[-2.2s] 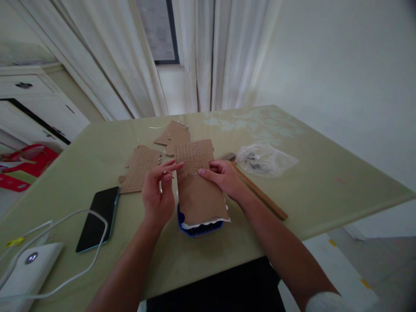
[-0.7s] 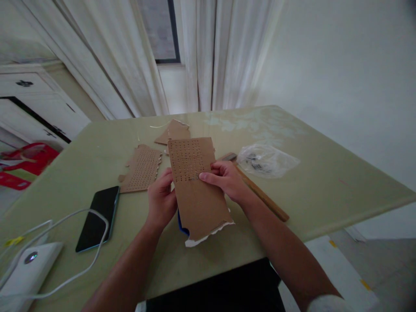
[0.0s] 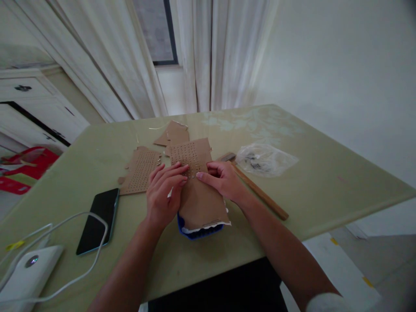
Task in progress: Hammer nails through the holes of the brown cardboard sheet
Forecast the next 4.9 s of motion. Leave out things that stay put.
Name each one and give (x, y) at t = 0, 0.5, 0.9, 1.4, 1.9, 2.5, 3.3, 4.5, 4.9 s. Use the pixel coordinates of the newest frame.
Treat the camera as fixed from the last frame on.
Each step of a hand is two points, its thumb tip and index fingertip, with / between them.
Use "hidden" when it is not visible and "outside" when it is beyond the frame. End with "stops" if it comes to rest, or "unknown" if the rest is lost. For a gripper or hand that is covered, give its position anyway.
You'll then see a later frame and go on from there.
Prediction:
perforated brown cardboard sheet: (197, 184) (196, 185) (201, 174) (201, 174) (197, 189) (198, 179) (195, 185) (193, 189) (191, 191)
small steel nail: (187, 176) (181, 179) (160, 178) (168, 178) hidden hidden hidden hidden hidden
left hand: (181, 180)/(187, 181) (175, 181)/(180, 178) (159, 172)/(158, 174) (164, 177)/(166, 179) (194, 185)/(190, 184) (168, 170)/(167, 157) (167, 174)/(169, 176) (190, 185)/(188, 185) (187, 185)/(184, 186)
right hand: (193, 178)/(195, 176) (193, 177)/(196, 177) (203, 164)/(201, 163) (203, 164)/(201, 163) (202, 174)/(198, 171) (200, 170)/(199, 168) (193, 178)/(195, 177) (201, 177)/(198, 173) (196, 180)/(198, 179)

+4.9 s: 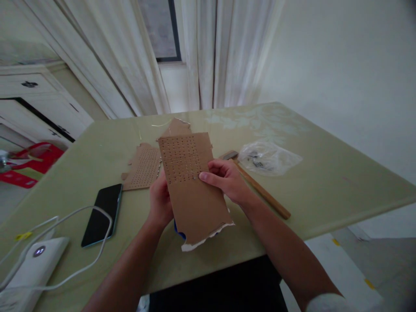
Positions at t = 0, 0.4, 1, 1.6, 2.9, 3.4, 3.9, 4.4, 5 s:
perforated brown cardboard sheet: (193, 188) (198, 175) (196, 183) (199, 178) (196, 191) (190, 190) (194, 186) (201, 176) (198, 179)
small steel nail: hidden hidden (194, 177) (163, 162) hidden hidden hidden hidden hidden
small steel nail: hidden hidden hidden hidden hidden hidden (194, 179) (161, 171) hidden
left hand: (189, 181)/(186, 183) (166, 164)/(166, 156) (190, 177)/(193, 178) (160, 163)/(159, 162) (194, 184)/(186, 190) (185, 180)/(184, 186) (190, 181)/(193, 181) (160, 168)/(160, 168) (178, 172)/(182, 171)
right hand: (198, 177)/(200, 176) (200, 170)/(199, 168) (194, 178)/(197, 175) (201, 165)/(202, 169) (205, 176)/(202, 171) (199, 178)/(198, 175) (193, 180)/(196, 177) (205, 163)/(206, 163) (206, 164)/(209, 165)

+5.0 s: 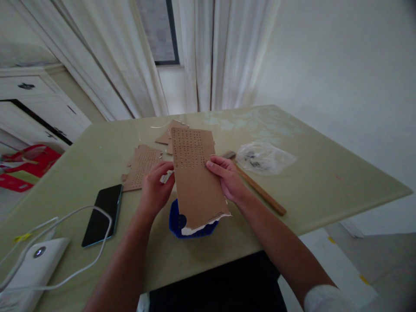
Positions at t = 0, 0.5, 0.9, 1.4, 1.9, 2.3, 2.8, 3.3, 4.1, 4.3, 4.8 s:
perforated brown cardboard sheet: (198, 178) (191, 190) (195, 179) (195, 189) (204, 182) (203, 205) (200, 196) (206, 199) (210, 203) stops
small steel nail: hidden hidden hidden (195, 178) (163, 166) (175, 168) (164, 171) stops
left hand: (178, 171)/(181, 170) (181, 175)/(185, 180) (162, 164)/(164, 152) (192, 180)/(194, 182) (161, 159)/(163, 166) (175, 162)/(176, 170) (163, 164)/(166, 171) (160, 168)/(167, 175) (164, 167)/(170, 174) stops
right hand: (206, 163)/(208, 164) (200, 173)/(201, 175) (199, 166)/(201, 164) (192, 178)/(198, 175) (207, 167)/(210, 166) (203, 187)/(210, 187) (197, 180)/(204, 181) (207, 183)/(211, 181) (212, 184)/(220, 187) (210, 185)/(218, 187) (213, 177)/(216, 186)

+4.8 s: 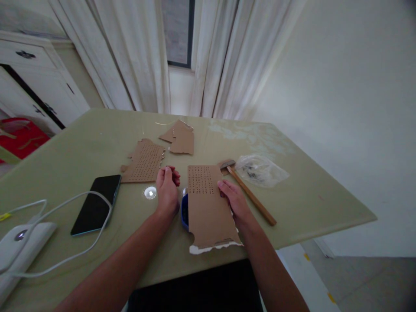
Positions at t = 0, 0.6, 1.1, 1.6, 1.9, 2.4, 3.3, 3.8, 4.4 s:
perforated brown cardboard sheet: (210, 205) (211, 204) (221, 199) (220, 201) (217, 204) (214, 206) (210, 206) (211, 205) (210, 202)
small steel nail: (169, 168) (169, 168) (170, 169) (170, 169) (170, 169) (171, 159) (189, 189) (192, 190) (190, 187)
left hand: (170, 164)/(173, 171) (170, 162)/(172, 170) (171, 163)/(172, 170) (173, 162)/(172, 171) (173, 163)/(172, 170) (172, 157)/(174, 159) (188, 188)/(184, 188) (189, 190)/(191, 190) (187, 188)/(188, 189)
right hand: (217, 181)/(217, 191) (216, 191)/(215, 188) (229, 189)/(229, 187) (227, 187)/(228, 186) (220, 186)/(221, 188) (218, 186)/(218, 190) (214, 186)/(217, 192) (215, 184)/(218, 190) (216, 183)/(218, 189)

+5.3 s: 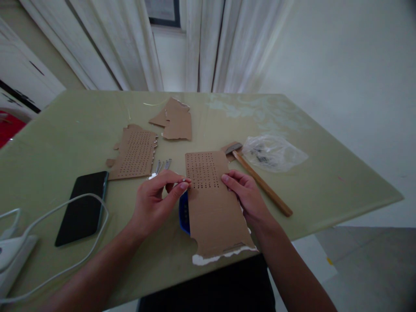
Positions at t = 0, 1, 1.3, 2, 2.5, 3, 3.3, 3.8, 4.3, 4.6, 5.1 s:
wooden-handled hammer: (257, 177) (257, 177) (257, 177) (272, 167) (235, 196) (241, 191) (237, 190) (236, 193) (238, 191) (234, 195) (236, 190)
left hand: (186, 184)/(188, 185) (186, 184)/(189, 186) (187, 185)/(191, 188) (190, 186)/(193, 187) (190, 185)/(192, 189) (190, 185)/(193, 188) (190, 185)/(192, 189) (191, 186)/(193, 189) (193, 189)/(195, 189) (197, 196)/(198, 183) (198, 196)/(198, 180)
right hand: (220, 176)/(222, 180) (221, 174)/(223, 182) (253, 161)/(243, 170) (254, 145)/(250, 156) (216, 187)/(231, 202) (218, 185)/(231, 201) (217, 183)/(231, 199) (216, 186)/(234, 202) (216, 185)/(230, 200) (216, 189)/(229, 203) (214, 187)/(225, 200)

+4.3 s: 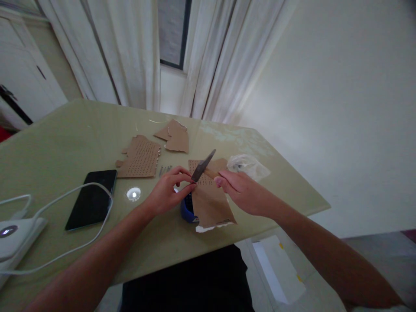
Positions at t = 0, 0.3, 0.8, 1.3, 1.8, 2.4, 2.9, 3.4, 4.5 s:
wooden-handled hammer: (227, 182) (224, 186) (225, 184) (241, 171) (245, 150) (249, 153) stops
small steel nail: hidden hidden hidden hidden hidden hidden (161, 175) (171, 167) (191, 183)
left hand: (194, 185)/(195, 186) (197, 190)/(197, 182) (198, 191)/(197, 180) (200, 196)/(196, 175) (171, 167)/(169, 169) (161, 173)/(158, 174) (159, 174)/(157, 177) (169, 167)/(169, 166) (188, 181)/(192, 183)
right hand: (214, 178)/(222, 189) (212, 182)/(221, 192) (211, 181)/(217, 192) (230, 154)/(230, 165) (249, 142)/(241, 151) (256, 147)/(246, 155) (254, 146)/(244, 154) stops

